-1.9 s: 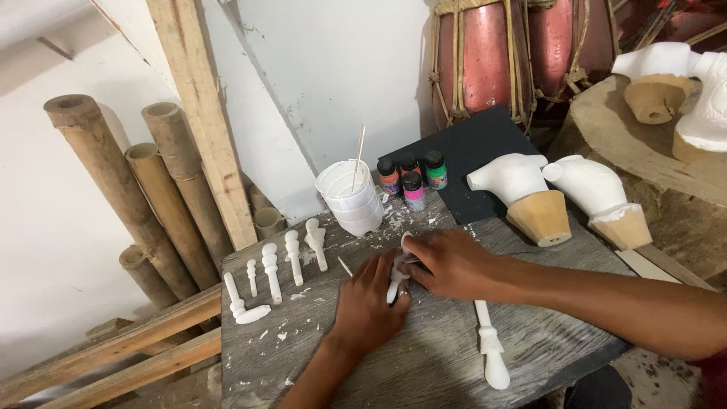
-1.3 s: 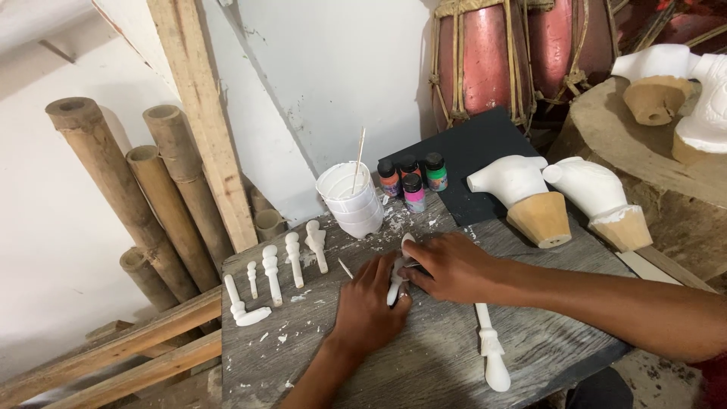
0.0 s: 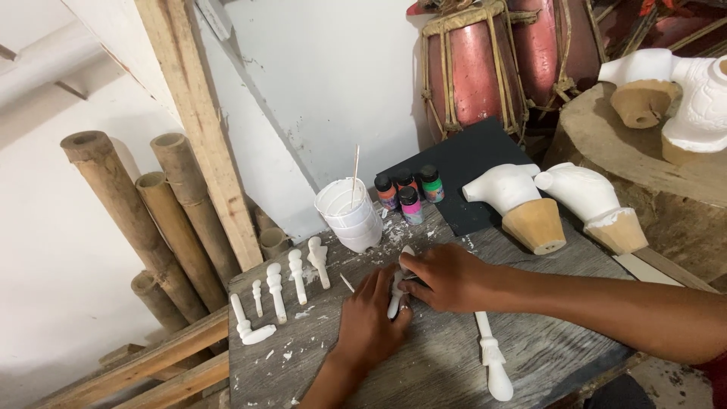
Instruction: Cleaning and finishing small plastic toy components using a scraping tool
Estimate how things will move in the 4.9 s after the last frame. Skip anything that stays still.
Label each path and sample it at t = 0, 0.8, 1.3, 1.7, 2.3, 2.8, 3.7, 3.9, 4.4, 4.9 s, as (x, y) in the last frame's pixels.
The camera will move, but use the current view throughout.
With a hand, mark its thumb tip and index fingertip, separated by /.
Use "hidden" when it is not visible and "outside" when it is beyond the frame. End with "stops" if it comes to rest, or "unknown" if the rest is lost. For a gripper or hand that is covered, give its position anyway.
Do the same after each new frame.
right hand: (401, 287)/(413, 271) (399, 286)/(410, 269) (401, 282)/(408, 270) (395, 275)/(407, 264) (400, 284)/(408, 275) (403, 284)/(402, 269) (402, 284)/(406, 272) (403, 285)/(399, 263) (399, 282)/(407, 270) (402, 283)/(407, 269)

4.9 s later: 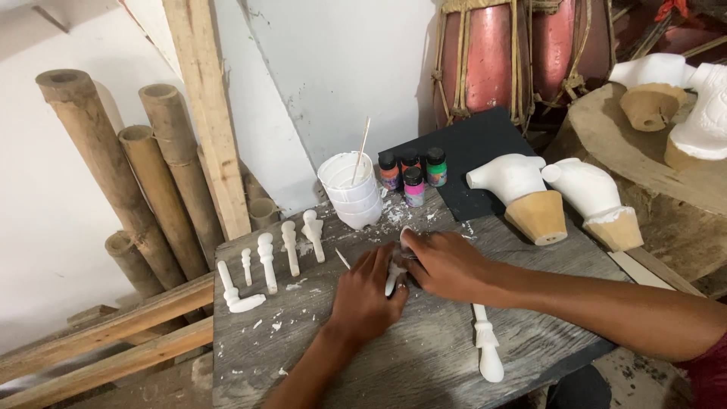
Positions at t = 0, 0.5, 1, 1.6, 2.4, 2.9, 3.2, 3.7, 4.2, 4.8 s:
white carved puppet arm piece: (396, 265) (397, 264) (397, 258) (394, 251) (395, 244) (399, 247) (402, 248) (399, 250) stops
small dark gray sandpaper scraper: (407, 254) (406, 254) (416, 239) (421, 243) (423, 241) (420, 247) (420, 252) (415, 259) stops
left hand: (403, 281)/(398, 249) (402, 282)/(397, 248) (402, 275)/(396, 243) (403, 266)/(389, 246) (402, 266)/(386, 232) (400, 267)/(389, 234) (402, 270)/(393, 232) (408, 273)/(393, 239) (404, 266)/(391, 236) (403, 266)/(387, 238)
right hand: (405, 262)/(410, 249) (402, 259)/(410, 247) (401, 247)/(413, 233) (399, 246)/(393, 224) (399, 243)/(400, 225) (399, 256)/(396, 220) (398, 262)/(395, 239) (398, 266)/(400, 251) (399, 263)/(397, 249) (400, 261)/(398, 242)

